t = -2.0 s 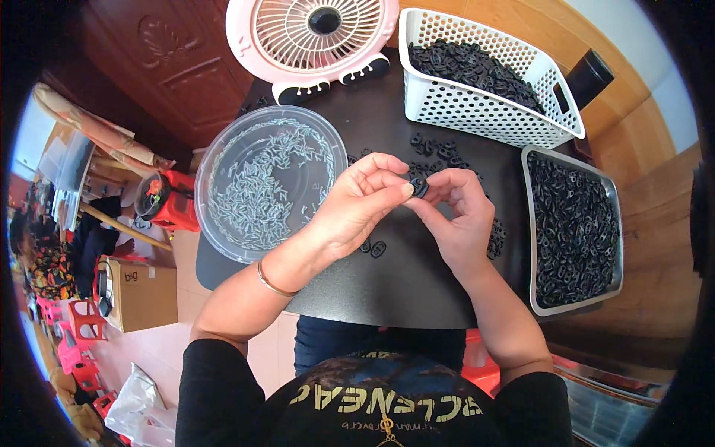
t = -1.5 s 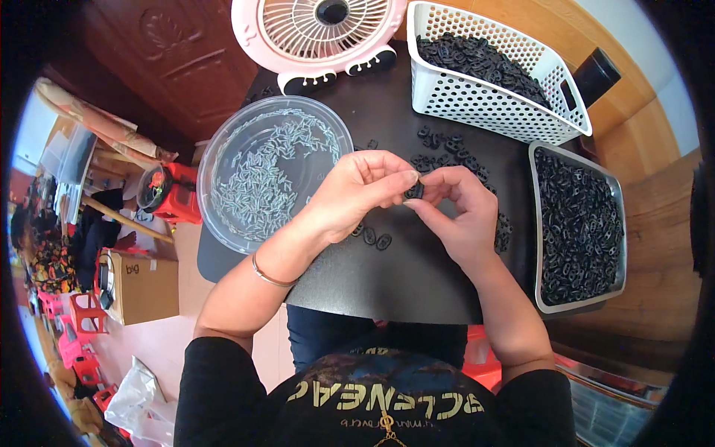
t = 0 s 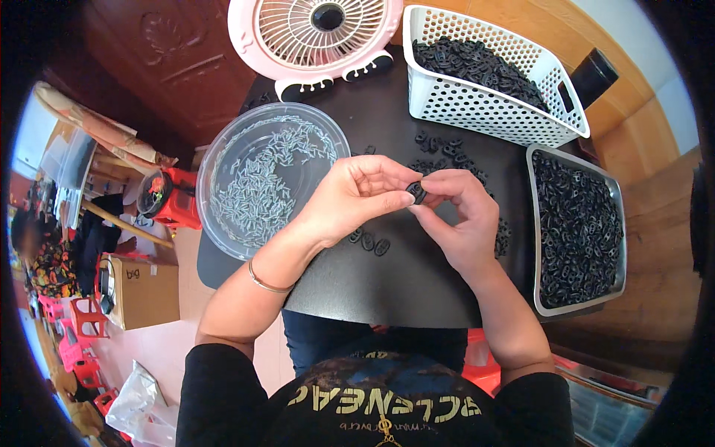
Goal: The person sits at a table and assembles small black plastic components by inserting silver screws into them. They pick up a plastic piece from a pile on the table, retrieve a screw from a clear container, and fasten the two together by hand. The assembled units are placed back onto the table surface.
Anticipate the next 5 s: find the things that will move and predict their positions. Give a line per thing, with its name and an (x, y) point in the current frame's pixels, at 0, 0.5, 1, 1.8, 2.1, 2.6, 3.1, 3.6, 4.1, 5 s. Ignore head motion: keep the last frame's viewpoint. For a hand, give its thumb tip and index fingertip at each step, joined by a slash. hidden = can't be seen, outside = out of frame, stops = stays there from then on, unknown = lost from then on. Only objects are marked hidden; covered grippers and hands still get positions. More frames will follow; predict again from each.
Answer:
left hand: (407, 199)/(416, 179) (405, 198)/(415, 180) (403, 191)/(411, 172) (402, 192)/(408, 186) (410, 191)/(416, 173) (407, 204)/(417, 180) (406, 210)/(414, 185) (402, 213)/(417, 189) (398, 223)/(414, 186) (401, 219)/(413, 186)
right hand: (417, 205)/(428, 185) (420, 203)/(424, 181) (418, 202)/(421, 175) (417, 206)/(422, 188) (421, 199)/(425, 180) (422, 196)/(423, 190) (422, 197)/(419, 203) (420, 202)/(417, 207) (424, 193)/(419, 202) (423, 190)/(419, 197)

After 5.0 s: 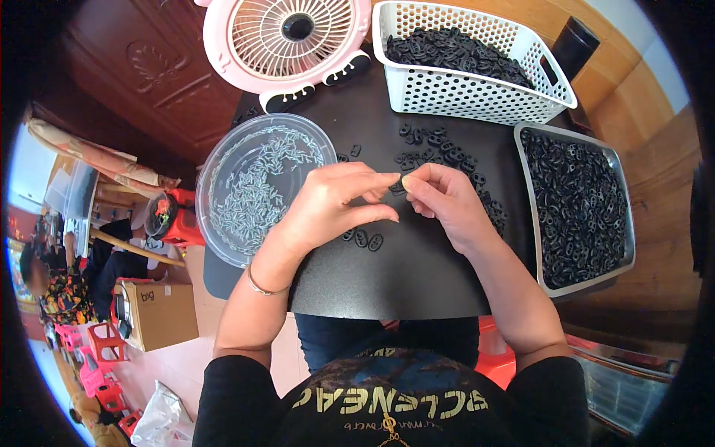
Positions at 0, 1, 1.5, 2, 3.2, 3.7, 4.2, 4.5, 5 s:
left hand: (389, 213)/(396, 179) (387, 181)/(390, 178) (390, 185)/(381, 185) (389, 184)/(380, 181) (381, 175)/(376, 161) (386, 177)/(382, 166) (388, 178)/(385, 169) (389, 182)/(389, 169) (392, 181)/(389, 177)
right hand: (407, 182)/(405, 190) (399, 193)/(403, 175) (397, 205)/(399, 178) (398, 199)/(401, 175) (399, 195)/(398, 162) (401, 197)/(401, 168) (412, 190)/(409, 173) (408, 189)/(403, 175) (396, 199)/(405, 188)

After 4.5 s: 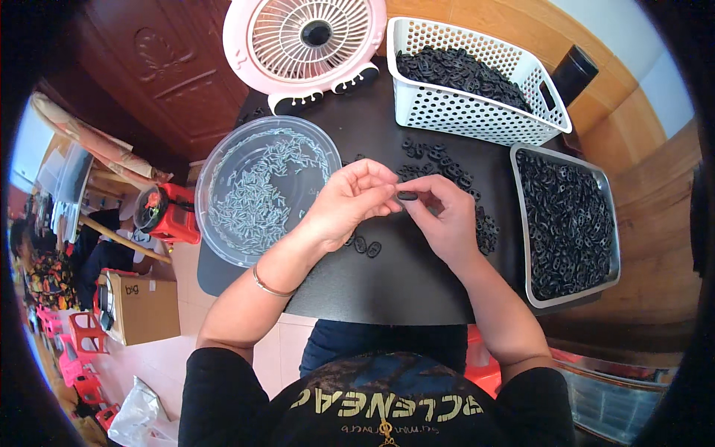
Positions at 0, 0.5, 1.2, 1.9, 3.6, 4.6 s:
left hand: (393, 191)/(393, 179) (395, 191)/(392, 187) (401, 202)/(395, 173) (288, 173)/(292, 168) (326, 152)/(324, 145) (275, 200)/(280, 181)
right hand: (409, 199)/(405, 186) (397, 208)/(405, 199) (400, 212)/(398, 191) (454, 91)/(477, 54) (430, 180)/(428, 165) (424, 186)/(420, 172)

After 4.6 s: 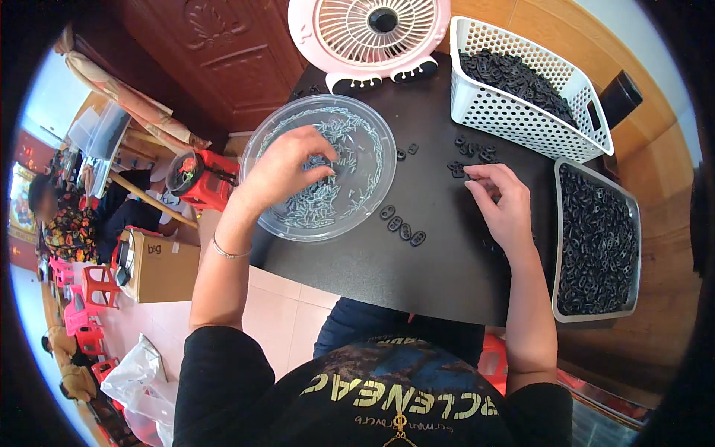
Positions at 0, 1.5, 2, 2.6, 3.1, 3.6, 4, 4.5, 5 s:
left hand: (326, 176)/(333, 158) (332, 162)/(333, 159) (456, 177)/(461, 168) (450, 182)/(450, 160) (451, 184)/(449, 162) (454, 184)/(452, 158) (450, 177)/(445, 183) (448, 180)/(446, 185) (448, 184)/(447, 178)
right hand: (473, 184)/(471, 170) (476, 181)/(476, 168) (467, 191)/(460, 179) (471, 187)/(469, 173) (468, 187)/(468, 174) (467, 183)/(466, 177) (469, 183)/(468, 175) (464, 184)/(463, 176) (465, 184)/(461, 178)

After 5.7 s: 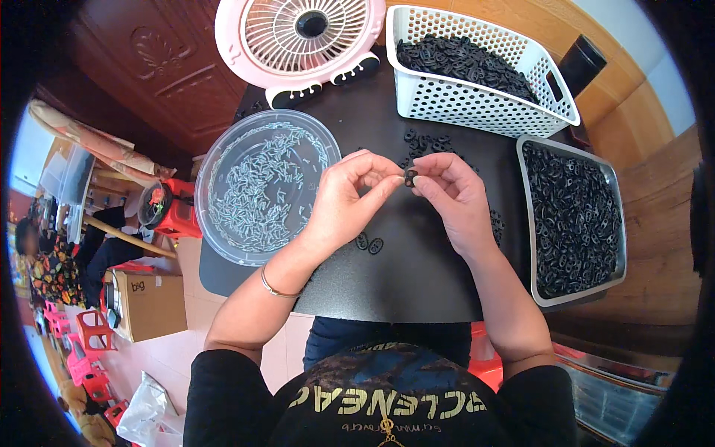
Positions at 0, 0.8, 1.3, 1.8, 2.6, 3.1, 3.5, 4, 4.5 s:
left hand: (394, 181)/(395, 177) (397, 179)/(394, 185) (398, 175)/(382, 207) (396, 173)/(370, 206) (395, 175)/(379, 203) (396, 179)/(384, 203) (402, 192)/(386, 203) (398, 182)/(387, 202) (396, 184)/(390, 193)
right hand: (419, 181)/(417, 166) (415, 186)/(414, 174) (415, 188)/(413, 179) (411, 190)/(410, 182) (411, 192)/(409, 182) (412, 190)/(410, 182) (418, 191)/(410, 185) (417, 184)/(413, 179) (416, 187)/(416, 179)

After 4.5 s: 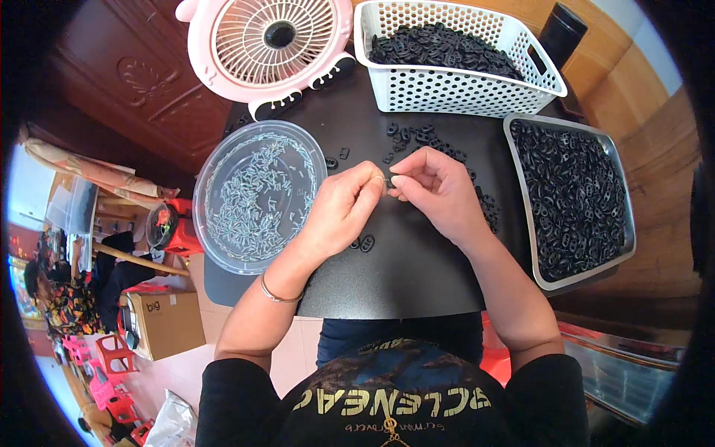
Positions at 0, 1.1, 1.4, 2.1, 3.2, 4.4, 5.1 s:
small black plastic insert: (389, 180) (391, 178) (390, 182) (389, 174) (387, 178) (389, 173) (420, 148)
left hand: (378, 180)/(375, 190) (383, 184)/(376, 189) (383, 182)/(379, 188) (388, 186)/(380, 181) (378, 176)/(382, 169) (384, 173)/(388, 164) (340, 155)/(342, 130)
right hand: (398, 181)/(397, 173) (400, 181)/(394, 167) (399, 182)/(391, 169) (401, 175)/(397, 168) (398, 179)/(396, 172) (403, 169)/(398, 166) (429, 144)/(421, 145)

